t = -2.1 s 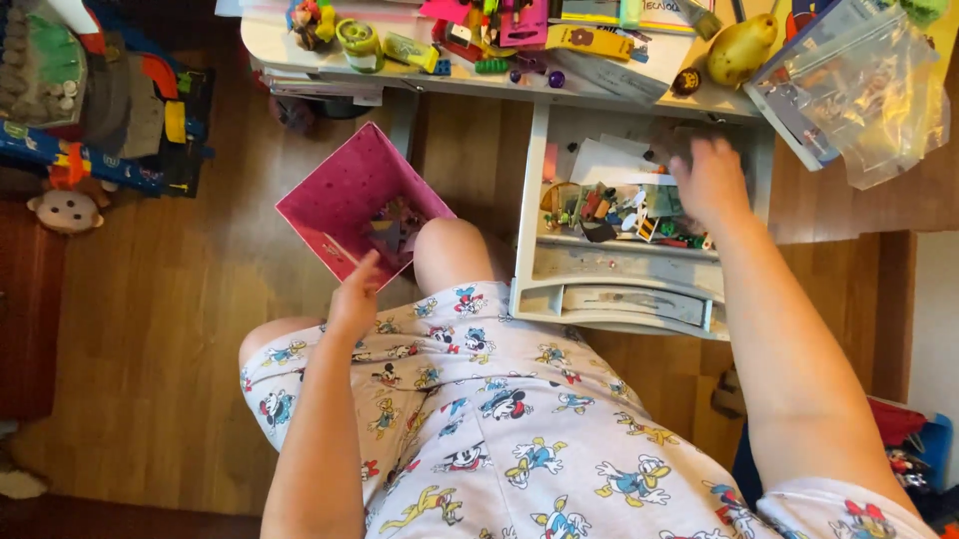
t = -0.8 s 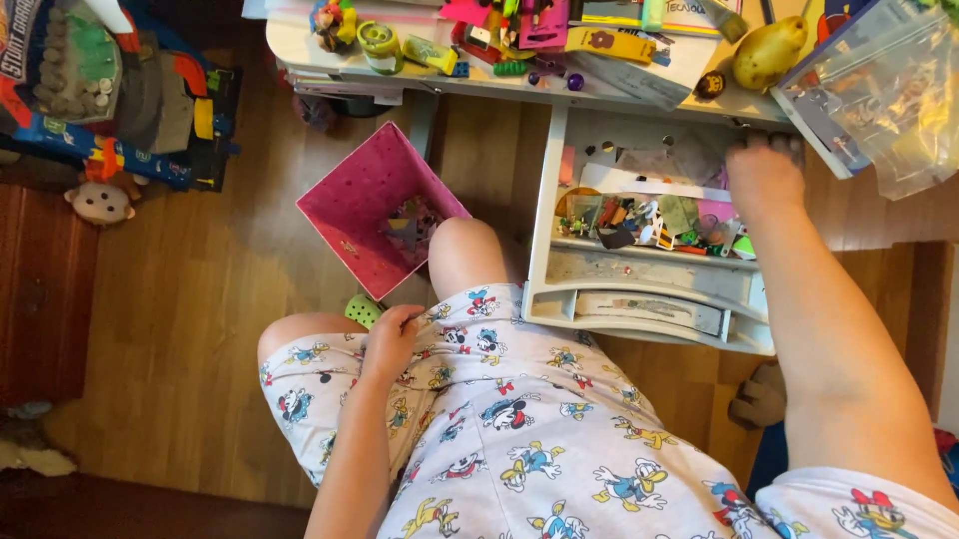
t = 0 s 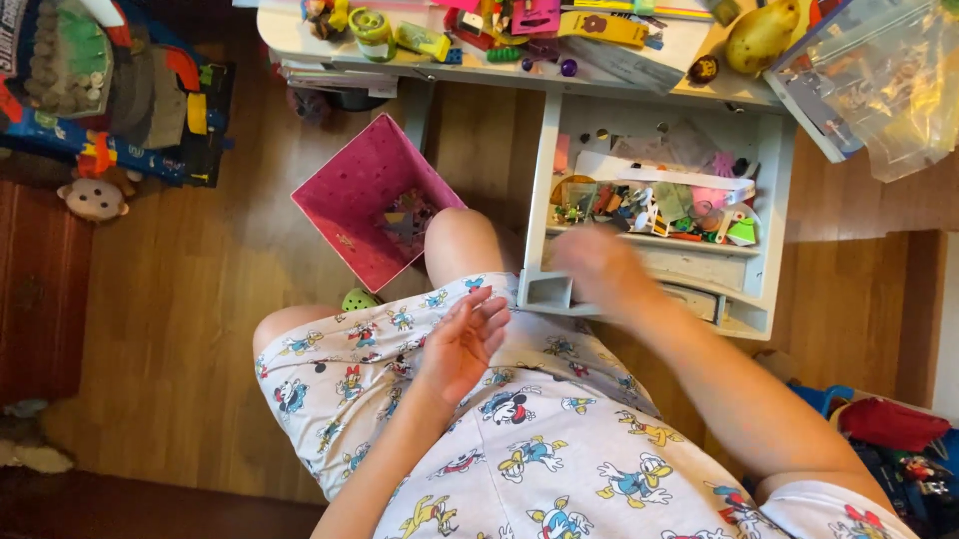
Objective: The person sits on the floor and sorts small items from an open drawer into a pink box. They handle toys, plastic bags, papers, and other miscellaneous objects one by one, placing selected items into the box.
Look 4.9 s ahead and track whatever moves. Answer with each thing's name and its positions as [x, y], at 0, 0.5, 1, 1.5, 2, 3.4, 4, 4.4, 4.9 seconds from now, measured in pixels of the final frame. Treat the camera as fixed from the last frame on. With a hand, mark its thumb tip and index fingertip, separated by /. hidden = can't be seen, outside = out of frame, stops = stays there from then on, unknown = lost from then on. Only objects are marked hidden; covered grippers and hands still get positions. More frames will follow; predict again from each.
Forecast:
red and white striped cutout: hidden [624, 207] [519, 330] [524, 315] [527, 315] [515, 317] [514, 317] [519, 315] [519, 307]
yellow striped cutout with white circles: [650, 220] [650, 220] [650, 220] [650, 220] [650, 220] [648, 210] [662, 186] [587, 265] [522, 337]
left hand: [465, 307]/[484, 290] [474, 319]/[478, 295] [510, 333]/[511, 331] [521, 321]/[519, 332] [516, 322]/[516, 336] [513, 318]/[516, 330] [512, 318]/[512, 332] [517, 320]/[510, 329] [519, 316]/[518, 325]
right hand: [558, 260]/[551, 254] [639, 196]/[640, 182] [518, 315]/[510, 311] [525, 328]/[517, 291] [524, 322]/[519, 291] [649, 222]/[650, 209] [697, 192]/[689, 189] [604, 253]/[602, 247] [532, 329]/[524, 306]

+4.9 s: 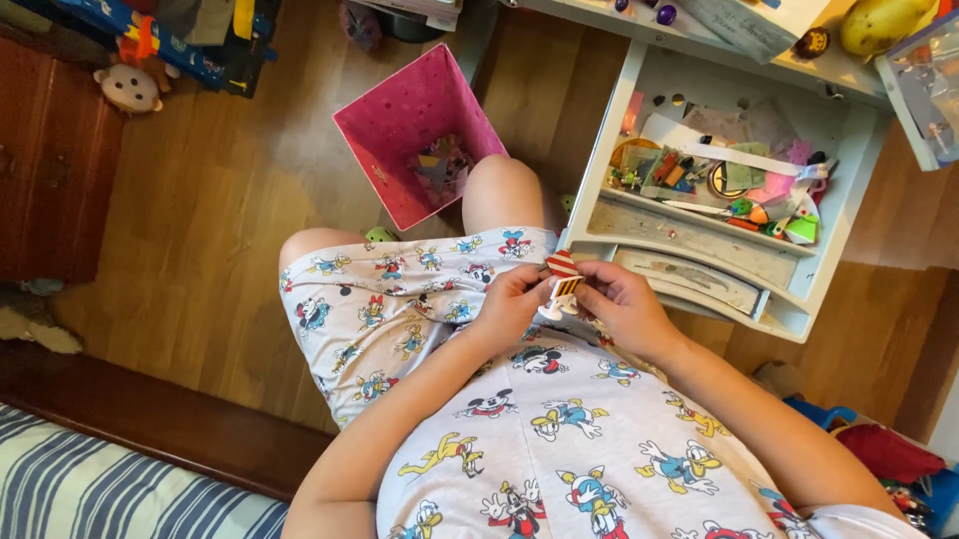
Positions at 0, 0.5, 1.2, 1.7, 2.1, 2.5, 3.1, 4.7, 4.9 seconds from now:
red and white striped cutout: [562, 265] [668, 174] outside stops
yellow striped cutout with white circles: [560, 296] [639, 204] [957, 69] outside stops
long white paper strip: [734, 156] [734, 156] [734, 156] [734, 156] [755, 159] hidden hidden hidden hidden
left hand: [559, 276]/[556, 285] [517, 264]/[542, 262] [500, 262]/[523, 267] [498, 259]/[520, 266] [495, 259]/[515, 265] [487, 258]/[510, 263] [486, 263]/[509, 265] [439, 262]/[476, 255] [380, 255]/[438, 231]
right hand: [572, 290]/[566, 266] [661, 211]/[665, 202] outside [796, 187]/[795, 150] [824, 165]/[830, 150] outside [764, 233]/[755, 204] outside unknown

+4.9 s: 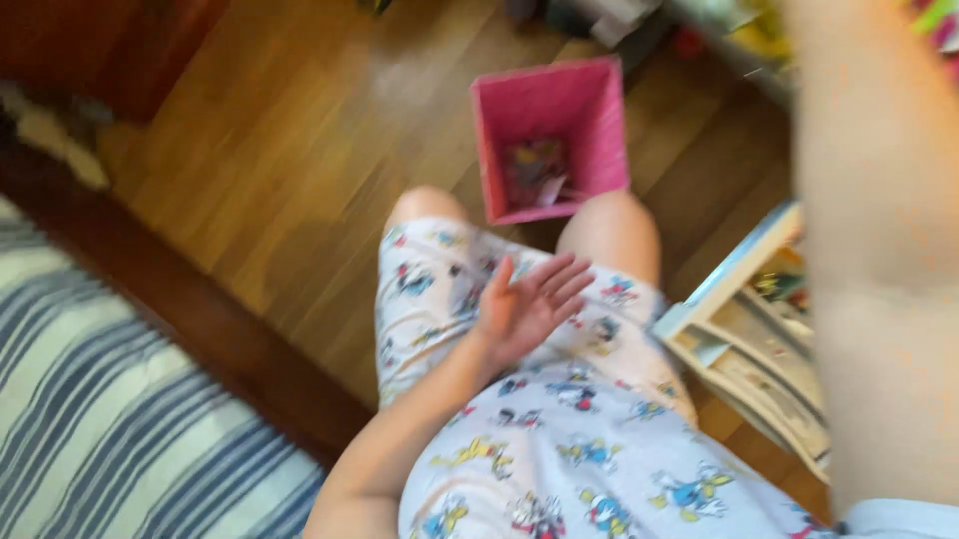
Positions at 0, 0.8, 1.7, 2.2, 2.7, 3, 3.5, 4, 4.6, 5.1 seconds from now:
round red badge: [858, 324] [858, 324] [858, 324] [858, 324] [858, 324] [858, 323] [859, 321] [872, 326] [866, 327] outside
dark pen with orange end: hidden hidden [783, 310] [812, 288] outside outside hidden hidden hidden hidden
left hand: [506, 257]/[570, 258] [502, 254]/[542, 251] [508, 256]/[540, 259] [513, 256]/[544, 259] stops

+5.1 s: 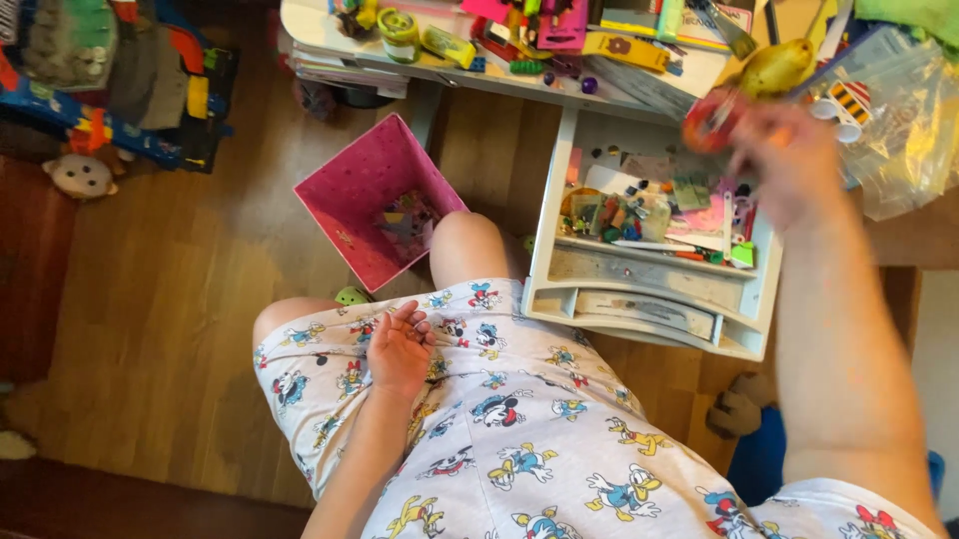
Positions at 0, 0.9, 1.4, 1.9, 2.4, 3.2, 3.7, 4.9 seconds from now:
round red badge: [713, 120] outside stops
flat white plastic stick: [727, 220] [727, 220] [727, 220] [730, 218] [734, 216] outside hidden hidden
small round green toy: hidden hidden [612, 237] [612, 237] [612, 237] [612, 237] [612, 237] [685, 210]
right hand: [733, 124]/[741, 112] outside [772, 196]/[769, 181] [721, 225]/[727, 200] [738, 214]/[746, 192] [645, 1]/outside [694, 119]/[695, 102] [683, 221]/[690, 199]

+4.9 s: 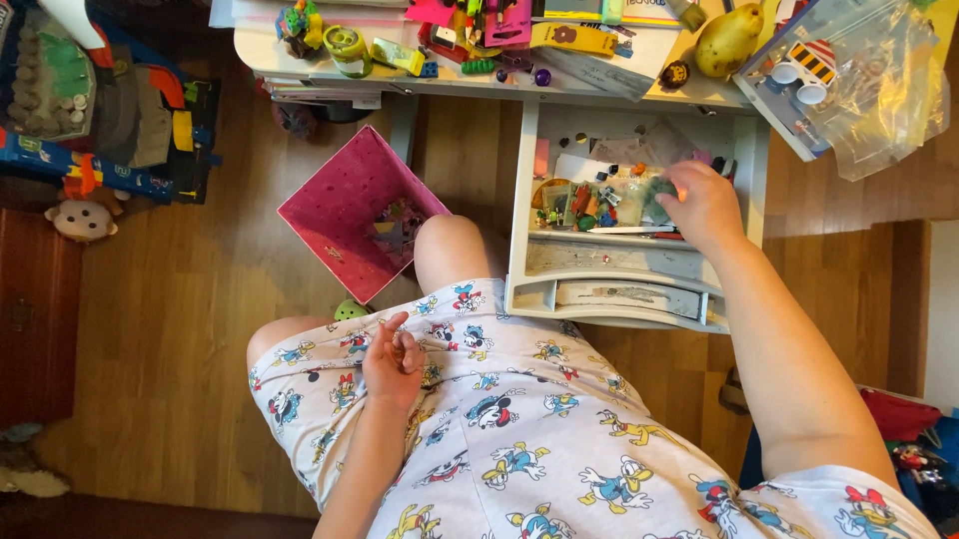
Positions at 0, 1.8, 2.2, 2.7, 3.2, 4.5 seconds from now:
small round green toy: [661, 187] [326, 63] stops
small gray and orange piece: hidden hidden [368, 20] [589, 101] [764, 166] hidden
left hand: [380, 326]/[401, 314] [397, 301]/[409, 291] [394, 305]/[406, 293] [385, 314]/[404, 301] [392, 318]/[407, 307] [389, 320]/[410, 309]
right hand: [660, 198]/[665, 176] [332, 1]/[333, 6] outside [582, 127]/[594, 76] [770, 163]/[769, 151] [614, 192]/[611, 161]

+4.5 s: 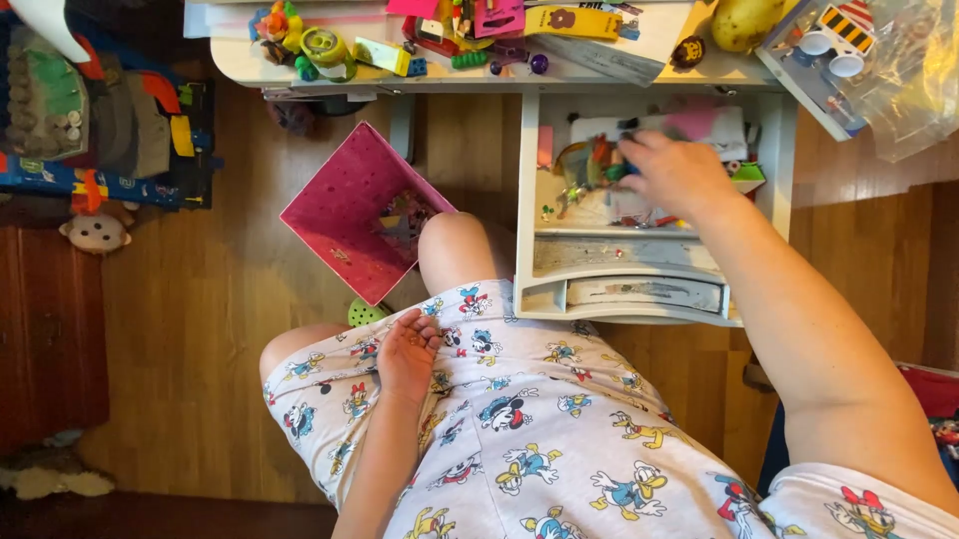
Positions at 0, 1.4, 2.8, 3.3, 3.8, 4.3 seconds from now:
pink eraser: [545, 147] [545, 147] [555, 158] [758, 88] [886, 18] [886, 18]
right hand: [622, 182]/[617, 147] [396, 212]/[395, 207] [551, 179]/[554, 139] [775, 95]/[785, 93] [899, 87]/[907, 46] [675, 192]/[682, 148]

